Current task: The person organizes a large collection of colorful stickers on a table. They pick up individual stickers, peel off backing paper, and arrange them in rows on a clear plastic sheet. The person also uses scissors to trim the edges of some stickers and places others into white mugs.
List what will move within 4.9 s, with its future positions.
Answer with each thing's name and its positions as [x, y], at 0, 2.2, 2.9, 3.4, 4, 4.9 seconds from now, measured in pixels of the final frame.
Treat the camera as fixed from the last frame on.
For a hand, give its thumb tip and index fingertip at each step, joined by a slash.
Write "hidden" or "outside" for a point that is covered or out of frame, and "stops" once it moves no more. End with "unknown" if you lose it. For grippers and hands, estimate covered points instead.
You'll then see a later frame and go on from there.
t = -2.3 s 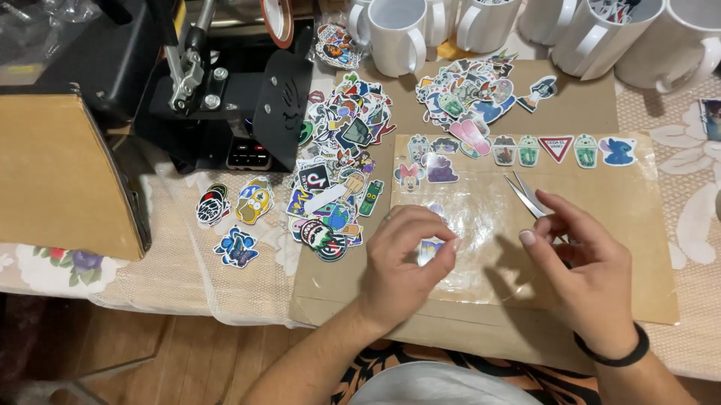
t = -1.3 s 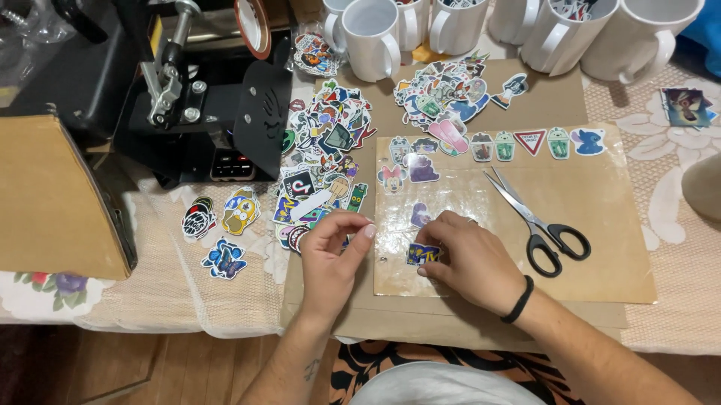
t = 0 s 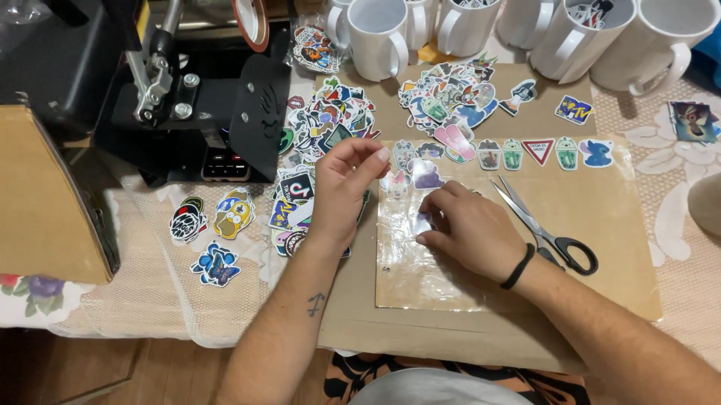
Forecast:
green-haired Joker sticker: [294, 242] [294, 242] [294, 242] [294, 262] [393, 253] [421, 267]
round Earth sticker: hidden hidden [320, 234] [319, 241] [367, 216] [444, 186]
round striped sticker: hidden hidden hidden hidden [402, 223] [430, 246]
cupcake sticker with pink face: hidden hidden hidden hidden [391, 207] [399, 263]
left hand: [387, 151]/[383, 148] [338, 153]/[333, 149] [267, 144]/[264, 136] [269, 140]/[271, 133] [361, 170]/[351, 131] [416, 225]/[406, 156]
right hand: [424, 238]/[426, 211] [569, 160]/[575, 151] [332, 264]/[328, 236] [320, 270]/[316, 259] [401, 210]/[396, 206] [440, 287]/[434, 274]

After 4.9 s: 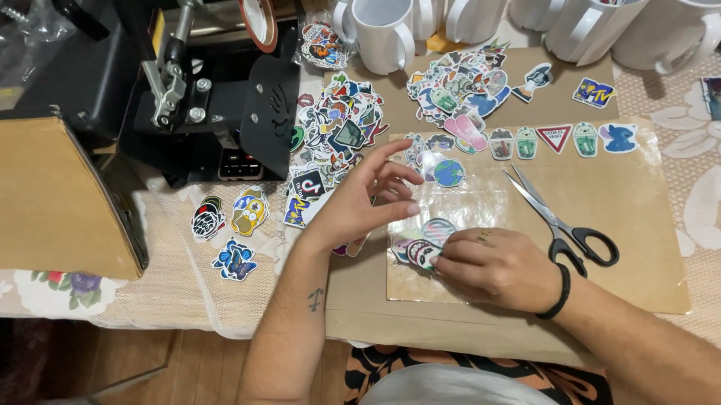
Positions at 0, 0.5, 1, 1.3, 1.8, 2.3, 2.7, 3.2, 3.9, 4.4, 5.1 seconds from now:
black-handled scissors: [557, 224] [557, 224] [557, 224] [557, 224] [557, 224] [557, 224] [557, 224] [557, 224] [557, 230] [568, 252] [543, 310]
green-haired Joker sticker: [422, 254] [447, 234] [380, 257] [332, 237] stops
round Earth sticker: [448, 173] [448, 173] [448, 173] [448, 173] [444, 175] [441, 178] [434, 254] [372, 241] [354, 257] stops
round striped sticker: [439, 232] [439, 232] [439, 232] [439, 232] [439, 232] [439, 232] [439, 234] [374, 246] [365, 239] stops
cupcake sticker with pink face: [404, 252] [427, 207] [379, 161] [362, 152] [374, 165] [374, 166] [377, 165] [379, 166] [473, 265] [473, 276] [473, 276]
piece of clear tape: hidden hidden hidden hidden hidden hidden hidden hidden hidden [482, 222] [519, 236]
left hand: [420, 213]/[410, 144] [421, 212]/[418, 149] [378, 164]/[343, 110] [352, 153]/[323, 106] [367, 160]/[342, 112] [370, 162]/[344, 113] [371, 161]/[346, 112] [373, 162]/[347, 112] [467, 252]/[478, 214] [467, 223]/[475, 214] [503, 236]/[503, 232]
right hand: [445, 275]/[440, 262] [460, 264]/[457, 254] [384, 280]/[386, 269] [384, 236]/[375, 205] [448, 191]/[452, 157] [453, 186]/[452, 172] [446, 256]/[443, 224] [388, 240]/[386, 225] [564, 267]/[562, 230] [558, 289]/[556, 245] [504, 345]/[518, 303]

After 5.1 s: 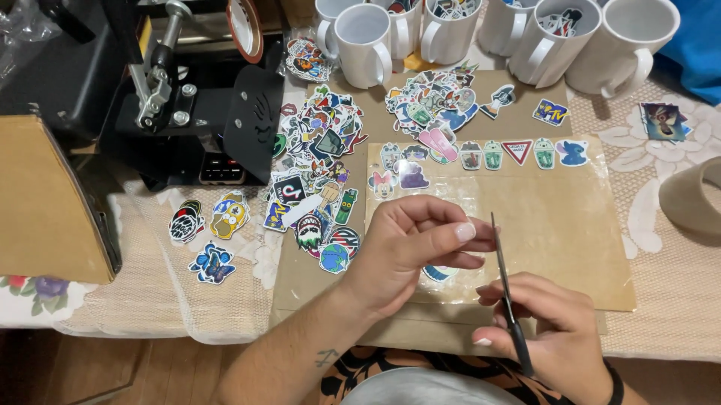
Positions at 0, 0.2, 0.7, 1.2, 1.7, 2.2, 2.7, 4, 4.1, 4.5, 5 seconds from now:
black-handled scissors: [508, 304] [509, 305] [517, 301] [517, 298] [519, 296] [529, 279] [520, 277] [544, 209] stops
cupcake sticker with pink face: [437, 271] [437, 271] [437, 271] [437, 271] [437, 271] [437, 271] [437, 271] [454, 262] [460, 268] [472, 269] [474, 273]
piece of clear tape: [484, 232] [487, 232] [493, 232] [494, 231] [493, 231] [458, 226] [465, 231] [435, 260] [442, 267] [460, 273] [461, 269]
left hand: [470, 231]/[471, 229] [471, 231]/[471, 229] [477, 235]/[485, 232] [479, 234]/[484, 229] [479, 235]/[482, 231] [454, 229]/[438, 162] [465, 226]/[454, 163] [433, 263]/[412, 197] [442, 270]/[422, 201] [458, 273]/[439, 199] [460, 270]/[442, 195]
right hand: [474, 337]/[486, 299] [474, 338]/[487, 299] [482, 336]/[493, 291] [480, 337]/[493, 293] [479, 328]/[497, 292] [524, 282]/[539, 266] [522, 280]/[529, 259] [468, 274]/[470, 270] [473, 271]/[475, 272] [482, 271]/[478, 273] [487, 272]/[478, 277]

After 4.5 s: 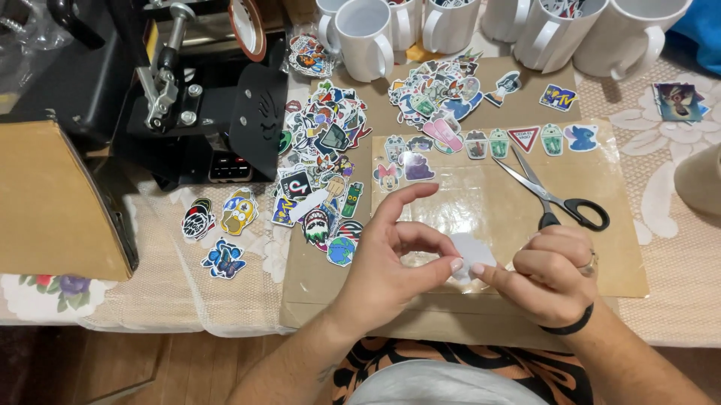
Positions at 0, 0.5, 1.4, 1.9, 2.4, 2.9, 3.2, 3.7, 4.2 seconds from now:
piece of clear tape: [461, 261] [462, 257] [446, 246] [440, 227] [460, 246] [478, 265] [479, 262] [487, 249] [482, 276]
left hand: [459, 261]/[438, 188] [460, 258]/[441, 185] [453, 254]/[412, 168] [443, 231]/[426, 184] [446, 252]/[448, 243] [466, 269]/[467, 258] [467, 266]/[469, 255] [431, 264]/[431, 258] [465, 293]/[475, 292]
right hand: [484, 259]/[479, 261] [489, 260]/[479, 265] [483, 272]/[477, 275] [485, 259]/[480, 258] [473, 249]/[472, 237] [491, 267]/[484, 249] [492, 262]/[495, 260] [504, 253]/[492, 256] [495, 273]/[484, 282]

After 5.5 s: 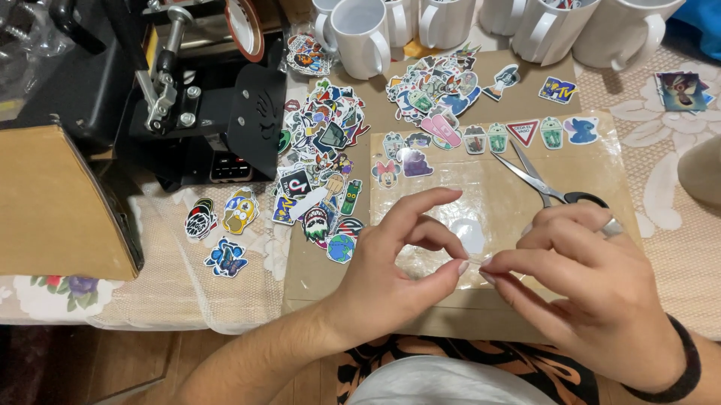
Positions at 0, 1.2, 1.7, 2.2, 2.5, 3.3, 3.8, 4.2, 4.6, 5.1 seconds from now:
cupcake sticker with pink face: [467, 236] [467, 236] [467, 236] [466, 234] [464, 230] [464, 233] [459, 258] [458, 228] [454, 157] [449, 161]
piece of clear tape: [474, 264] [480, 269] [484, 252] hidden hidden hidden hidden hidden hidden hidden
left hand: [459, 265]/[457, 194] [474, 272]/[475, 262] [475, 256]/[477, 246] [452, 271]/[450, 248] [465, 286]/[452, 242] [461, 284]/[452, 242] [441, 256]/[450, 249] [447, 243]/[450, 215] [436, 191]/[431, 162] [440, 196]/[438, 159]
right hand: [496, 273]/[492, 265] [490, 284]/[490, 271] [498, 266]/[491, 244] [478, 260]/[484, 236] [465, 266]/[469, 235] [464, 266]/[470, 233] [478, 259]/[470, 244] [477, 228]/[476, 225] [468, 156]/[476, 138] [461, 162]/[469, 154]

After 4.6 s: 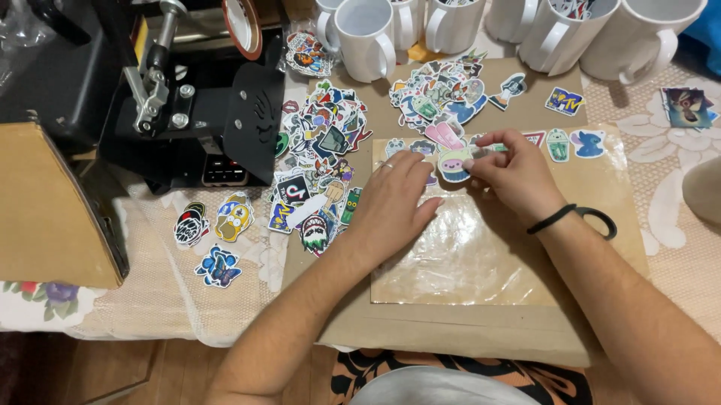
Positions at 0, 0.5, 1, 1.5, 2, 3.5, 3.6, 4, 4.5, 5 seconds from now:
pink oblong sticker: [445, 135] [445, 135] [445, 135] [437, 130] [465, 108] [476, 111] stops
left hand: [438, 201]/[433, 172] [441, 206]/[440, 168] [440, 210]/[444, 176] [440, 211]/[443, 177] [455, 226]/[446, 182] [484, 222]/[470, 158] [484, 223]/[469, 157] [466, 204]/[460, 155] [469, 203]/[457, 150] [411, 98]/[427, 100]
right hand: [470, 166]/[478, 147] [463, 171]/[471, 163] [467, 163]/[472, 156] [447, 134]/[454, 127] [476, 131]/[468, 119] [510, 156]/[507, 138] [508, 157]/[506, 142] [511, 150]/[511, 139] [506, 153]/[506, 139] [501, 159]/[500, 145]

